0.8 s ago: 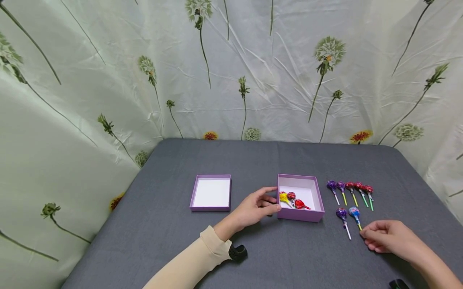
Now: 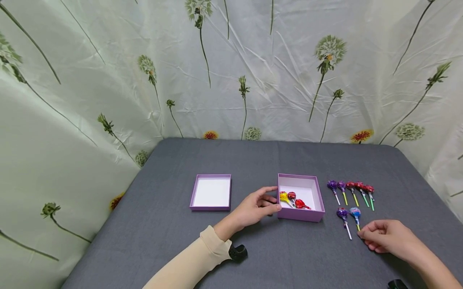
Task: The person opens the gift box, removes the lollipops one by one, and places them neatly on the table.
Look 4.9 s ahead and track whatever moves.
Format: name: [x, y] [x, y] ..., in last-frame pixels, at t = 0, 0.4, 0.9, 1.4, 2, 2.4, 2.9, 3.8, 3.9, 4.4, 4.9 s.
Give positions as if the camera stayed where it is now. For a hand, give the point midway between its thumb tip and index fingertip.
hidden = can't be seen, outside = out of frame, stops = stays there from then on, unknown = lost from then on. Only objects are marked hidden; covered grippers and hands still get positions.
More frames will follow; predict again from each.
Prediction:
right hand: [360, 236] [360, 236] [360, 237] [358, 237] [358, 234] [360, 227] [354, 208] [323, 193] [320, 193] [307, 199] [302, 205]

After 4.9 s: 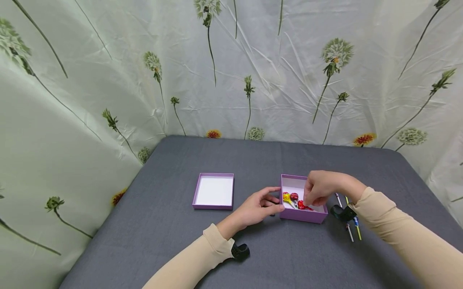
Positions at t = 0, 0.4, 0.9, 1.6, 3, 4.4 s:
bright red lollipop with pink stick: [304, 206] [301, 205] [302, 203] [305, 199] [300, 192] [292, 192]
right hand: [306, 206] [304, 210] [302, 204] [309, 205] [302, 199] [295, 200]

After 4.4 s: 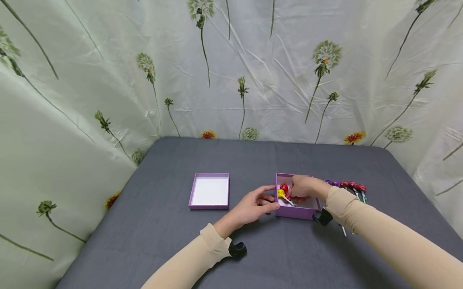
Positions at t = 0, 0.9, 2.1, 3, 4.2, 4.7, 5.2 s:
bright red lollipop with pink stick: [286, 190] [285, 189] [293, 182] [316, 181] [357, 200] [360, 208] [363, 215]
right hand: [289, 197] [286, 197] [293, 189] [317, 191] [357, 209] unknown

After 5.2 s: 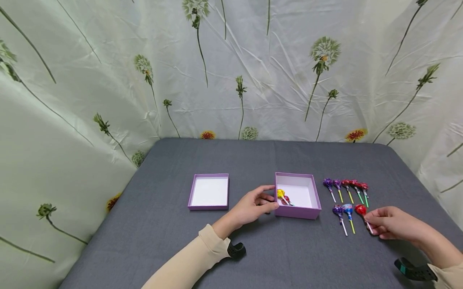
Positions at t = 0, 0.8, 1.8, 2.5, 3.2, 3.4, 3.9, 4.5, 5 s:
right hand: [365, 222] [363, 221] [361, 204] [314, 188] [290, 194] [287, 197] [283, 200] stops

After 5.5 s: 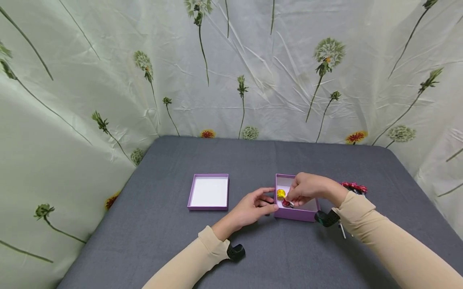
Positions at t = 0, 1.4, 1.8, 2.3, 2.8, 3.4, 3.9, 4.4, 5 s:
yellow lollipop with white stick: [284, 197] [309, 181] [322, 182] [340, 189] [356, 199] [371, 212] [375, 218] [372, 220] [370, 219]
right hand: [287, 203] [314, 191] [329, 192] [345, 200] [361, 212] [374, 222] [377, 229] [372, 231] [370, 231]

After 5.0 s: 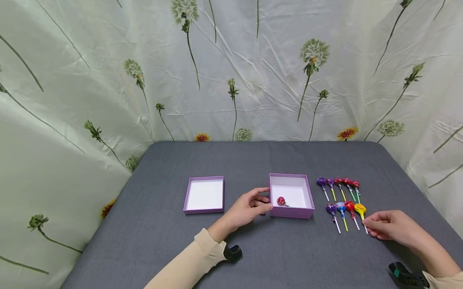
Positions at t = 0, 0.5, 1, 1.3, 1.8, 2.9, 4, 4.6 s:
dark red lollipop with green stick: [283, 202] [283, 202] [283, 202] [283, 202] [283, 202] [283, 202] [280, 200] [277, 195]
right hand: [364, 225] [364, 225] [364, 224] [365, 223] [368, 217] [307, 189] [283, 203] [280, 196]

